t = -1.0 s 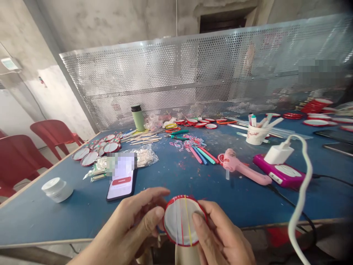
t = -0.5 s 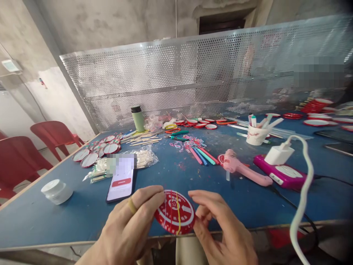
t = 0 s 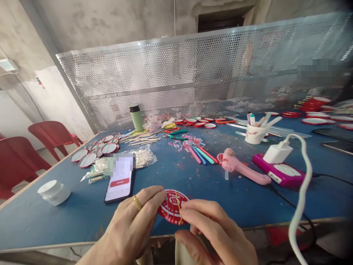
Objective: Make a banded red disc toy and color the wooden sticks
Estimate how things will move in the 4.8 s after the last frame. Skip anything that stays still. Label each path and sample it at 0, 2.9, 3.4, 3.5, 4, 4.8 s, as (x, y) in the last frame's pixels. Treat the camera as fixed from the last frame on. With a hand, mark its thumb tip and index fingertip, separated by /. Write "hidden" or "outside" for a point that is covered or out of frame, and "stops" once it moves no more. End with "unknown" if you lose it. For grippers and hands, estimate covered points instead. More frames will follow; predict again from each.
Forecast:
red and white banded disc: (173, 207) (168, 221) (168, 232) (168, 239) (168, 251) (169, 256)
left hand: (149, 206)/(165, 196) (143, 215)/(163, 207) (147, 221)/(164, 212) (153, 225)/(169, 217) (157, 221)/(172, 224) (162, 227)/(174, 227)

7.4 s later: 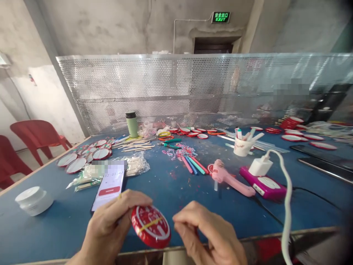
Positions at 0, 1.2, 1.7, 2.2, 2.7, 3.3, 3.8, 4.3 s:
red and white banded disc: (151, 226) (150, 159) (151, 163) (152, 163) (153, 165) (153, 161) (153, 164) (146, 163)
left hand: (142, 206)/(152, 209) (149, 161)/(146, 163) (151, 164)/(145, 166) (151, 162)/(145, 166) (152, 165)/(146, 169) (151, 158)/(150, 161) (153, 160)/(153, 165) (148, 161)/(148, 158)
right hand: (183, 215)/(178, 219) (189, 137)/(187, 142) unknown

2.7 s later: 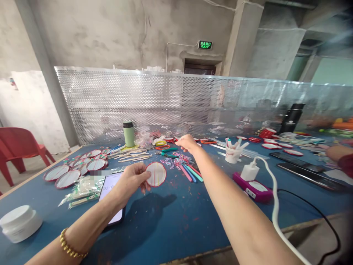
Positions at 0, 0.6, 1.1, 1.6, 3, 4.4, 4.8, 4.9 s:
left hand: (155, 175)/(148, 179) (156, 168)/(154, 170) (159, 169)/(157, 175) (155, 170)/(152, 168) (156, 165)/(152, 175) (156, 167)/(151, 177) (157, 168)/(154, 175) (156, 166)/(153, 174)
right hand: (173, 142)/(175, 142) (158, 166)/(162, 171) (157, 167)/(160, 176) (157, 164)/(163, 171) (159, 171)/(158, 154) (157, 173)/(154, 159) (158, 169)/(162, 176) (160, 164)/(159, 174)

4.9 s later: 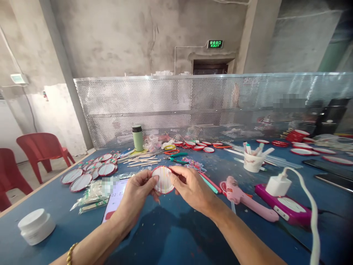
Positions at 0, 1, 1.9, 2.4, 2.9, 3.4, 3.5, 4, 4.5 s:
red and white banded disc: (163, 180) (160, 175) (162, 184) (161, 184) (162, 188) (163, 189) (164, 191) (164, 195) (163, 197)
left hand: (163, 176)/(160, 184) (161, 173)/(159, 180) (158, 170)/(159, 171) (157, 173)/(157, 183) (156, 177)/(158, 188) (160, 178)/(161, 185) (160, 179)/(162, 181) (165, 181)/(166, 182) (163, 183)/(164, 189)
right hand: (167, 173)/(167, 184) (168, 176)/(167, 159) (167, 176)/(163, 167) (167, 180)/(161, 171) (166, 190)/(158, 175) (166, 184)/(168, 193) (169, 184)/(169, 194) (168, 186)/(168, 197) (167, 187)/(167, 195)

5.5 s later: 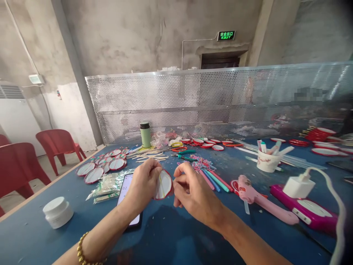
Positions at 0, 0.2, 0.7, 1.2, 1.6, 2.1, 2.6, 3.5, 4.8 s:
red and white banded disc: (162, 183) (156, 177) (157, 177) (154, 175) (161, 179) (167, 187) (161, 180) (171, 171) (172, 180)
left hand: (159, 168)/(159, 173) (154, 163)/(155, 167) (153, 161)/(154, 166) (150, 160)/(152, 165) (156, 163)/(159, 167) (163, 170)/(167, 177) (158, 166)/(160, 171) (168, 169)/(163, 181) (165, 179)/(166, 175)
right hand: (173, 184)/(176, 181) (171, 192)/(170, 187) (169, 198)/(168, 186) (167, 195)/(161, 179) (168, 181)/(165, 181) (170, 175)/(171, 180) (169, 172)/(171, 184) (177, 168)/(179, 178) (190, 159)/(191, 167)

